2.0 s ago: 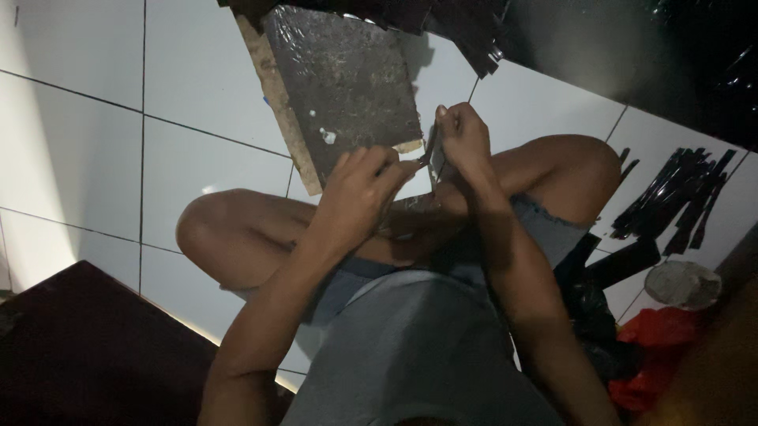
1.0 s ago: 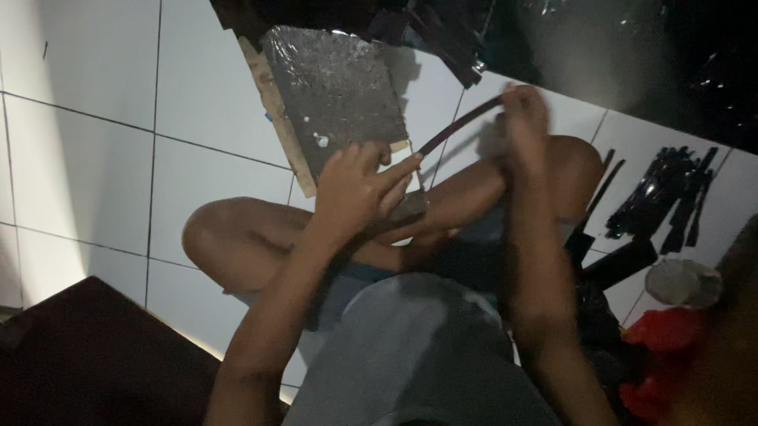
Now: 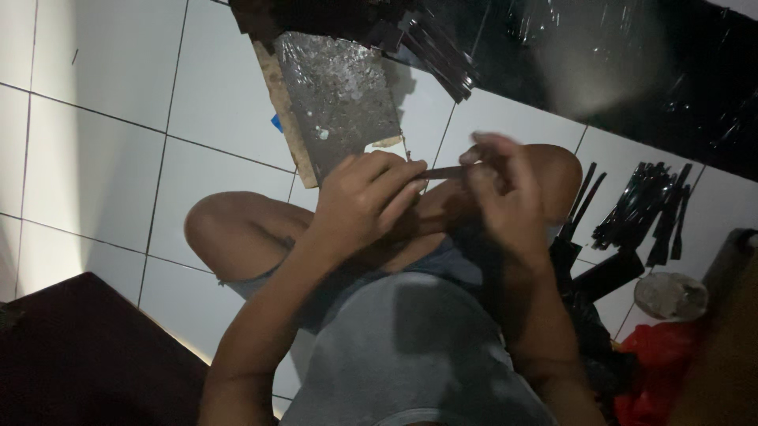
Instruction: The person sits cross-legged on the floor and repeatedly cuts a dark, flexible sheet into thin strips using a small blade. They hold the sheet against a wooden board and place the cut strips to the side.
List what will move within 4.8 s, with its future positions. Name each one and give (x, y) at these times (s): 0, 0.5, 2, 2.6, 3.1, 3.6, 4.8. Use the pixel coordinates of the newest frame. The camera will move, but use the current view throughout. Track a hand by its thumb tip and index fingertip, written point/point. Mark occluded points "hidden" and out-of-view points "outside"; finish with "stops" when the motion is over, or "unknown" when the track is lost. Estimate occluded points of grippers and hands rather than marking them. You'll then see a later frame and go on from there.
dark flexible strip: hidden hidden hidden (317, 89) (346, 166) (348, 171) (376, 169)
left hand: (418, 186)/(420, 168) (421, 191)/(422, 182) (379, 154)/(374, 133) (367, 153)/(366, 129) (381, 171)/(384, 149) (382, 173)/(391, 156) (389, 174)/(399, 159)
right hand: (475, 168)/(478, 141) (443, 191)/(441, 180) (445, 18)/outside (387, 88)/(370, 72) (414, 160)/(407, 141) (411, 168)/(403, 150) (425, 139)/(424, 152)

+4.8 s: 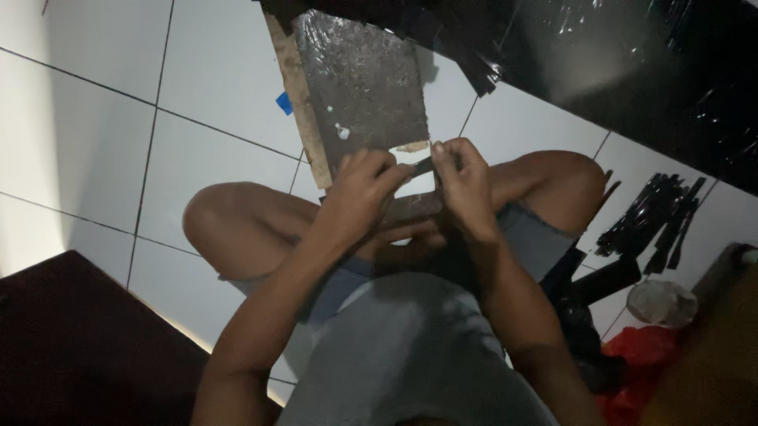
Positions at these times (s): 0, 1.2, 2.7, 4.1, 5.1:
dark flexible strip: (385, 178) (427, 171) (422, 163) (348, 179) (409, 179)
left hand: (399, 185)/(411, 171) (405, 182)/(418, 170) (408, 176)/(409, 152) (389, 191)/(400, 178) (394, 195)/(407, 180)
right hand: (437, 147)/(435, 160) (446, 127)/(445, 141) (395, 264)/(412, 246) (431, 189)/(415, 172) (435, 152)/(434, 160)

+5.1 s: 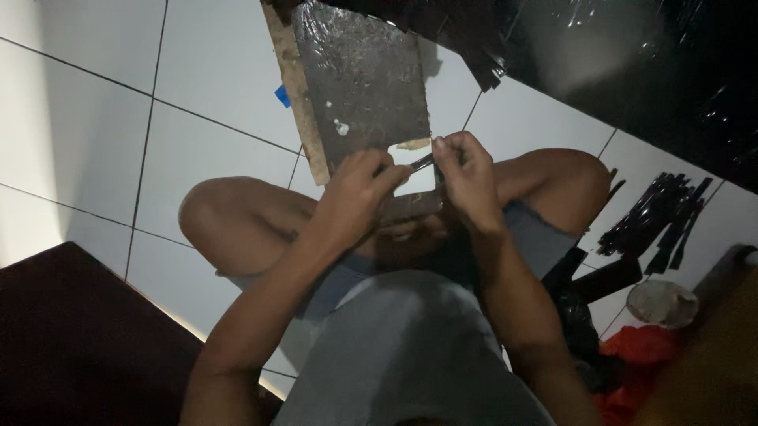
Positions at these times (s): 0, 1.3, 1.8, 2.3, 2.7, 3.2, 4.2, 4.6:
dark flexible strip: (409, 169) (429, 165) (432, 160) (432, 157) (454, 137) (455, 184) (473, 42) hidden
left hand: (393, 186)/(407, 170) (407, 192)/(423, 166) (411, 205)/(430, 163) (414, 182)/(428, 165) (416, 188)/(434, 165) (428, 176)/(439, 168) (400, 169)/(404, 157) (403, 172)/(409, 158)
right hand: (437, 141)/(435, 149) (444, 120)/(447, 134) (444, 117)/(449, 129) (442, 110)/(446, 124) (493, 94)/(490, 102) (496, 236)/(505, 227) (493, 86)/(497, 83) (483, 49)/(493, 30)

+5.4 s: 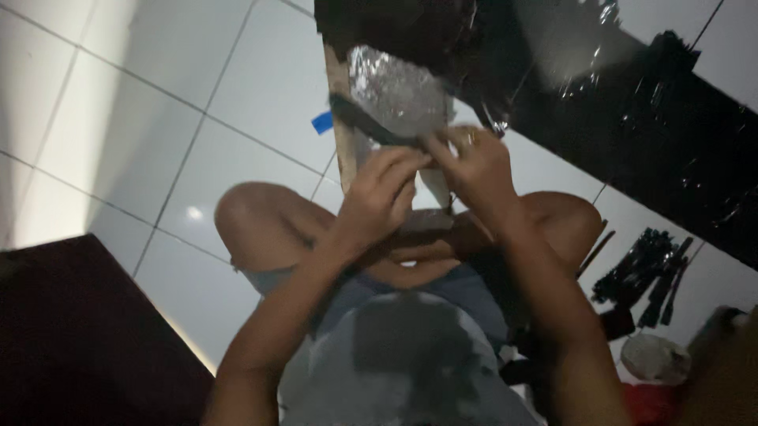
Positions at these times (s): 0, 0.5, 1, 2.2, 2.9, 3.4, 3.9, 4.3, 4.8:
dark flexible strip: (379, 131) (387, 185) (387, 189) (431, 186) (442, 191) (443, 191) (460, 171) (480, 170) (403, 193)
left hand: (410, 181)/(421, 160) (423, 194)/(425, 177) (416, 198)/(429, 183) (422, 196)/(439, 183) (423, 196)/(437, 187) (429, 208)/(444, 188) (429, 201)/(447, 181) (444, 177)/(454, 171) (420, 202)/(434, 183)
right hand: (441, 153)/(429, 135) (445, 184)/(443, 167) (452, 193)/(444, 181) (459, 160)/(456, 174) (461, 158)/(462, 169) (454, 157)/(455, 167) (495, 140)/(491, 150) (520, 221)/(524, 218) (463, 200)/(463, 184)

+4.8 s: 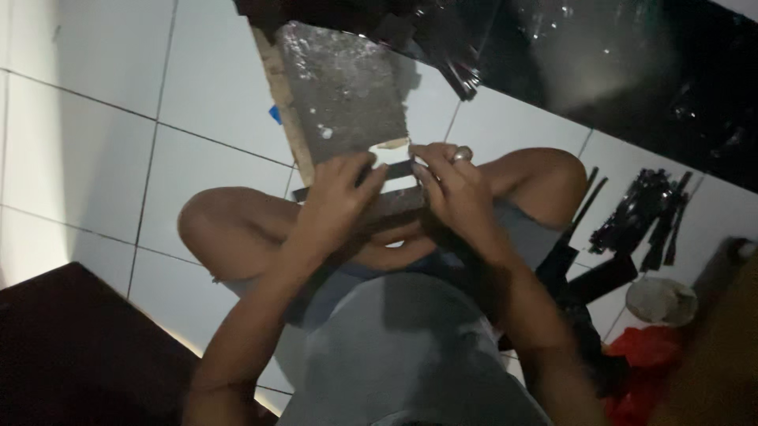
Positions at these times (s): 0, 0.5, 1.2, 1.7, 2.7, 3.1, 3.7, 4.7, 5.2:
dark flexible strip: (358, 179) (345, 175) (342, 177) (371, 173) (406, 165) (412, 164) (415, 164) (413, 160) (438, 139)
left hand: (376, 187)/(386, 164) (385, 183)/(387, 163) (379, 187)/(390, 166) (394, 177)/(400, 161) (391, 175)/(400, 166) (397, 178)/(401, 167) (399, 180)/(405, 166) (405, 181)/(409, 167) (403, 186)/(418, 163)
right hand: (425, 175)/(422, 157) (416, 169)/(403, 152) (434, 182)/(411, 166) (420, 143)/(422, 151) (421, 132)/(426, 145) (419, 128)/(426, 140) (418, 124)/(425, 136) (416, 117)/(424, 128) (480, 98)/(476, 107)

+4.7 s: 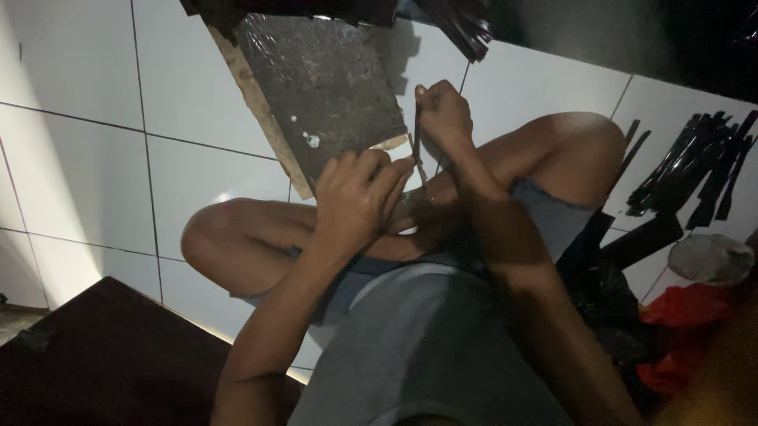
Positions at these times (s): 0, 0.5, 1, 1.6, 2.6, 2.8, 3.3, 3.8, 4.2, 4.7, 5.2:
dark flexible strip: (417, 142) (443, 117) hidden hidden hidden hidden hidden hidden hidden hidden hidden
dark flexible strip: hidden hidden hidden hidden (330, 160) (341, 173) (347, 185) (350, 186) (359, 180) (371, 173) (409, 160)
left hand: (406, 176)/(408, 161) (404, 182)/(418, 157) (399, 174)/(406, 158) (404, 176)/(410, 161) (373, 189)/(372, 169) (384, 177)/(380, 152) (392, 177)/(390, 158) (385, 192)/(394, 172) (393, 186)/(401, 163) (386, 181)/(395, 167) (392, 180)/(401, 166)
right hand: (419, 87)/(430, 98) (491, 57)/(488, 67) (521, 8)/(532, 2) (490, 20)/(508, 10) (411, 171)/(391, 151) (421, 184)/(400, 169) (415, 170)/(403, 150) (431, 177)/(409, 159) (423, 141)/(426, 142) (428, 130)/(431, 140) (434, 118)/(435, 130)

